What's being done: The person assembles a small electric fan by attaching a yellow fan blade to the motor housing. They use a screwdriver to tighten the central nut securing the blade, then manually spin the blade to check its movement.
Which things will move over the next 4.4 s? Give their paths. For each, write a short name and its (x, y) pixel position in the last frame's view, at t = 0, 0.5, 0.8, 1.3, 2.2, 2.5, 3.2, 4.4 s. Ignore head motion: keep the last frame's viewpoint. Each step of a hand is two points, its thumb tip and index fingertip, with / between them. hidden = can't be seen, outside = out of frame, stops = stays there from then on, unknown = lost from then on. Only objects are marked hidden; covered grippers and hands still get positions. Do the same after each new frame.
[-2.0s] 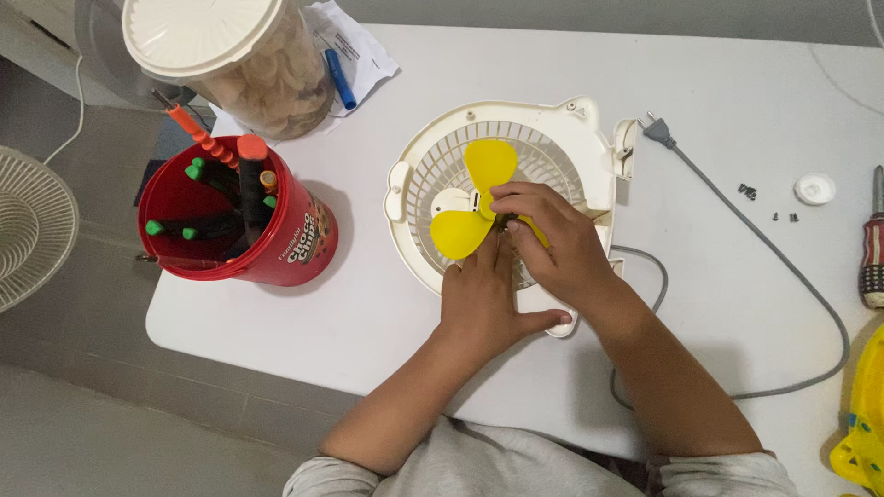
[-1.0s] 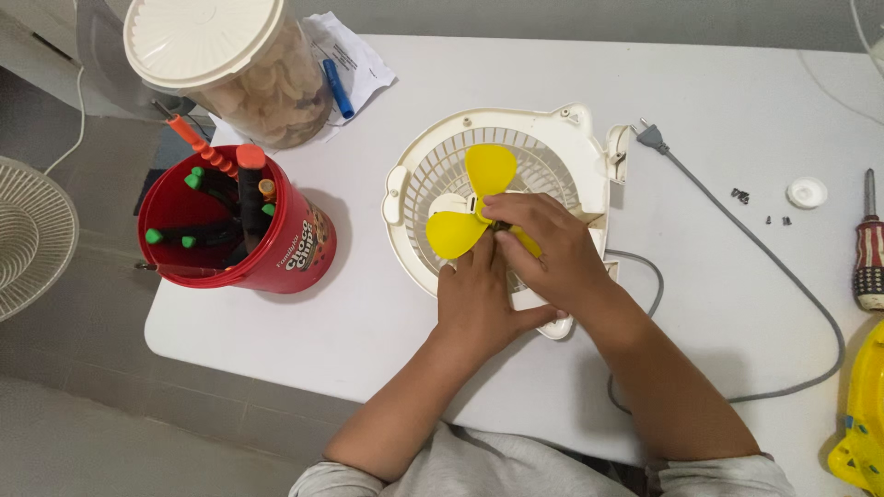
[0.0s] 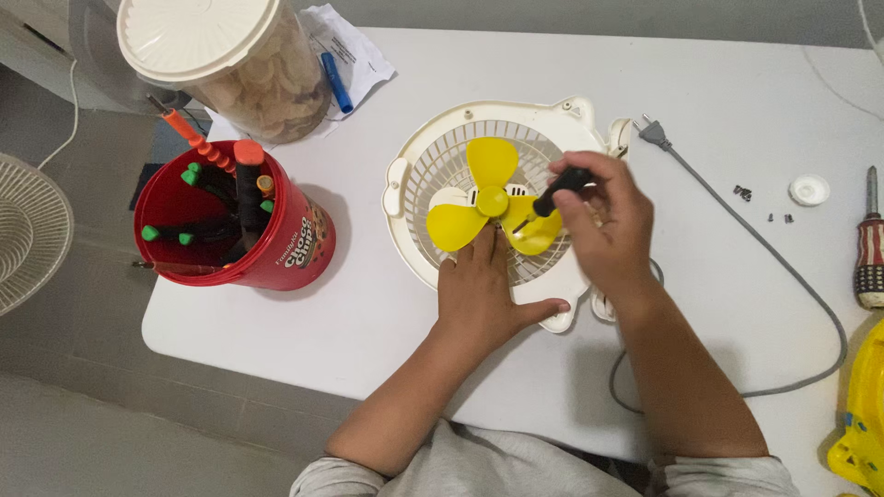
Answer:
white fan housing with grille: (496, 208) (491, 205) (497, 205) (484, 195) (492, 194) (491, 195) (493, 196) (510, 196)
black screwdriver with yellow collar: (550, 199) (548, 231) (481, 259) (445, 234) (457, 233) (454, 234) (449, 227) (442, 239)
left hand: (564, 317)/(492, 232) (525, 316)/(499, 285) (463, 279)/(462, 261) (429, 242)/(436, 237) (440, 247)/(444, 242) (438, 246)/(441, 241) (431, 239)/(434, 240) (432, 247)/(435, 227)
right hand: (560, 193)/(568, 159) (555, 234)/(581, 188) (508, 257)/(504, 217) (498, 229)/(506, 221) (504, 222)/(511, 215) (500, 225)/(508, 217) (496, 228)/(500, 220) (848, 183)/(881, 176)

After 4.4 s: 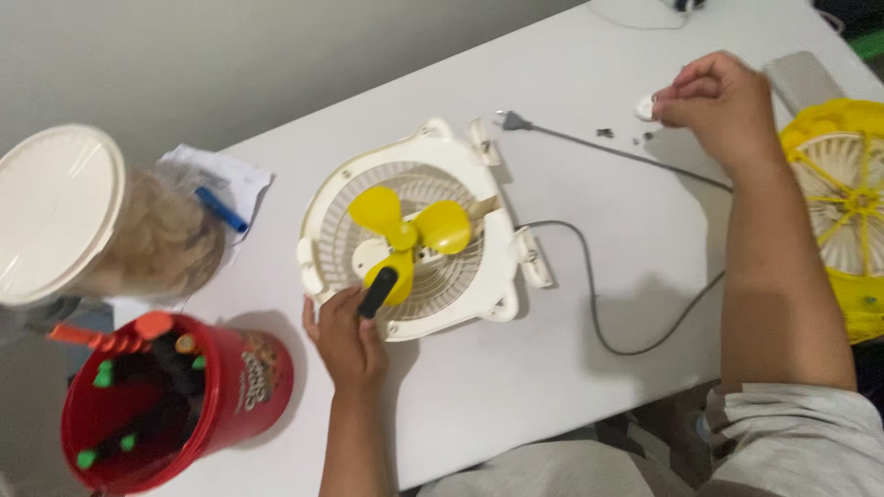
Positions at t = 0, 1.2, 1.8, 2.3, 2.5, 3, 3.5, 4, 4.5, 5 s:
white fan housing with grille: (409, 237) (408, 235) (407, 235) (406, 235) (402, 236) (400, 229) (378, 242) (335, 310) (377, 251) (388, 233)
yellow three-blade propeller: (402, 236) (402, 236) (402, 236) (402, 236) (402, 236) (402, 236) (402, 236) (344, 276) (372, 233) (365, 237)
black screwdriver with yellow collar: (373, 301) (352, 319) (352, 318) (351, 317) (346, 318) (346, 303) (302, 338) outside outside outside
gray power cord with plug: (720, 276) (720, 276) (720, 276) (720, 276) (713, 282) (635, 384) outside outside outside outside
left hand: (367, 313)/(364, 293) (355, 328)/(356, 311) (356, 327)/(358, 309) (356, 327)/(356, 308) (350, 327)/(356, 311) (346, 317)/(348, 301) (306, 354)/(323, 304) outside outside outside
right hand: (662, 101)/(680, 86) (645, 140)/(641, 130) (633, 140)/(631, 137) (651, 143)/(643, 127) (653, 169)/(652, 162) (547, 262)/(563, 237) (676, 360)/(656, 348) outside outside outside

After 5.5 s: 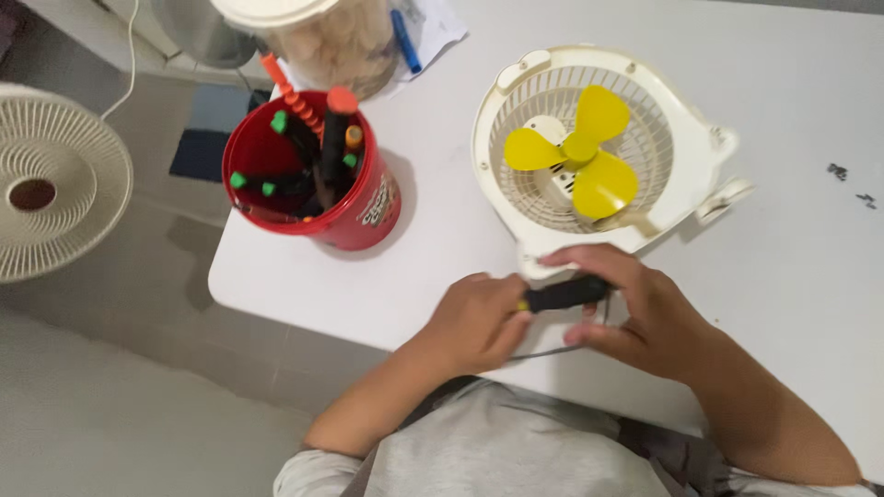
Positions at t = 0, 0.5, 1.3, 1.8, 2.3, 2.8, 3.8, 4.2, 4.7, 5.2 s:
white fan housing with grille: (594, 156) (580, 175) (594, 231) (607, 269) (598, 265) (599, 263) (608, 250) stops
yellow three-blade propeller: (579, 148) (566, 167) (596, 213) (610, 255) (599, 258) (601, 259) (608, 239) stops
black screwdriver with yellow collar: (550, 297) (863, 219) (649, 340) (673, 288) (637, 281) (618, 278) (609, 243) (611, 249) (611, 256) (619, 253)
left hand: (526, 322)/(519, 305) (561, 304)/(578, 267) (590, 271)/(569, 201) (594, 299)/(590, 234) (585, 292)/(577, 225) (584, 289)/(580, 221) (583, 284)/(591, 216) (580, 284)/(596, 225) stops
right hand: (568, 338)/(578, 258) outside (644, 354)/(675, 330) (677, 307)/(715, 274) (634, 298)/(655, 286) (618, 301)/(630, 284) (595, 248)/(646, 260) (597, 260)/(631, 249) (616, 275)/(627, 246) (640, 281)/(590, 256)

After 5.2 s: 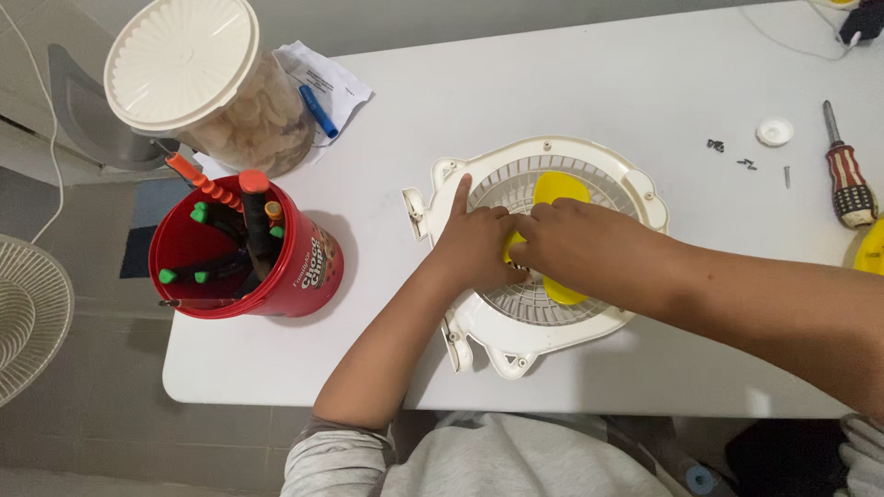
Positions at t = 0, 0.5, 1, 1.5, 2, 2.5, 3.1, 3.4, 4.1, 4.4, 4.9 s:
black screwdriver with yellow collar: (542, 251) (548, 246) (548, 259) (541, 269) (542, 245) (546, 255) (531, 264) hidden hidden hidden (559, 258)
right hand: (564, 273)/(517, 260) (522, 256)/(535, 226) (530, 274)/(542, 245) (530, 285)/(529, 254) (529, 257)/(566, 240) (562, 261)/(539, 249) (529, 254)/(540, 239) (545, 276)/(543, 258) (549, 272)/(532, 267) (526, 293)/(516, 251) (531, 280)/(567, 239)

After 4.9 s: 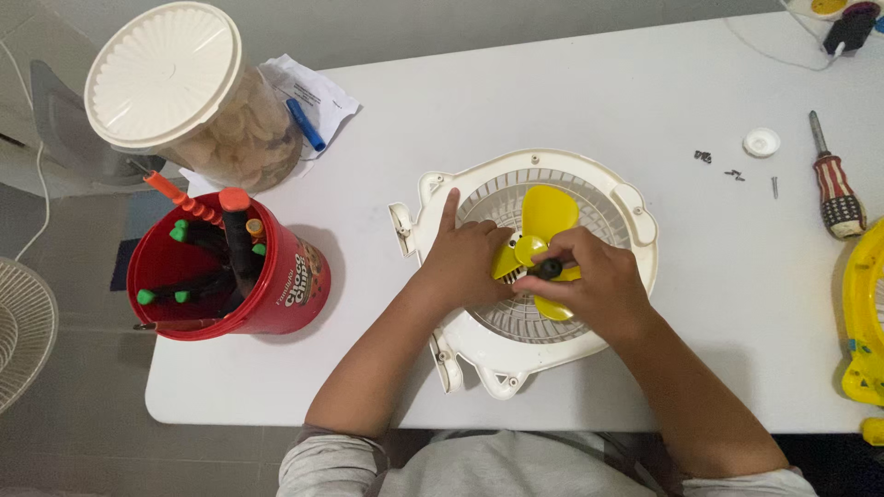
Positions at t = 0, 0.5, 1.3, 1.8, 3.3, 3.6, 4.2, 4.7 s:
black screwdriver with yellow collar: (547, 269) (532, 274) (529, 272) (528, 276) (533, 269) (530, 273) (527, 270) (527, 262)
right hand: (520, 291)/(555, 250) (524, 291)/(515, 266) (520, 293)/(519, 263) (529, 290)/(512, 266) (528, 285)/(519, 252) (520, 297)/(520, 260) (516, 300)/(519, 258) (514, 283)/(512, 240)

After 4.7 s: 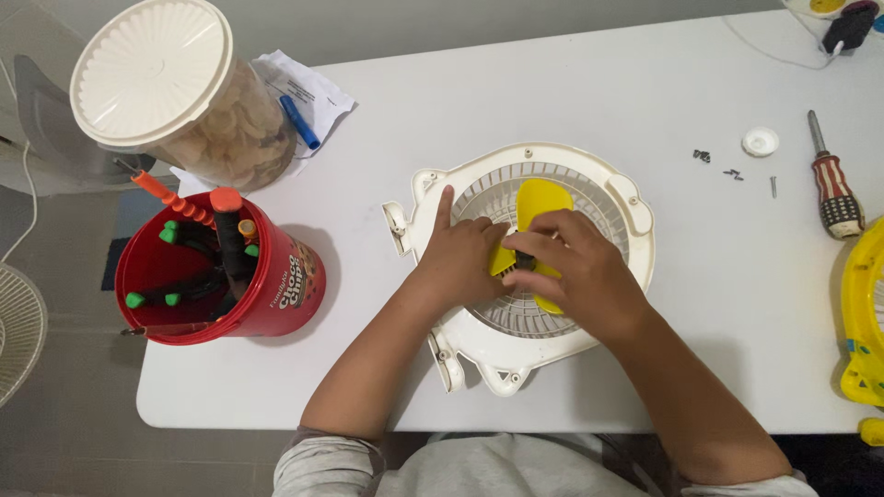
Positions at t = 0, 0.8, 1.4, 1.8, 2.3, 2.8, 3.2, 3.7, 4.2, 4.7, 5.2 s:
black screwdriver with yellow collar: (525, 260) (537, 246) (524, 250) (534, 258) (539, 241) (531, 254) (539, 250) (543, 250) (540, 248) stops
left hand: (514, 292)/(503, 227) (511, 299)/(495, 222) (500, 293)/(493, 246) stops
right hand: (511, 281)/(510, 237) (527, 266)/(528, 227) (511, 264)/(509, 232) (536, 270)/(525, 243) (536, 256)/(529, 218) (527, 266)/(522, 234) (535, 262)/(528, 232) (531, 264)/(530, 226) (537, 261)/(535, 229) (536, 264)/(530, 229) (526, 265)/(527, 227)

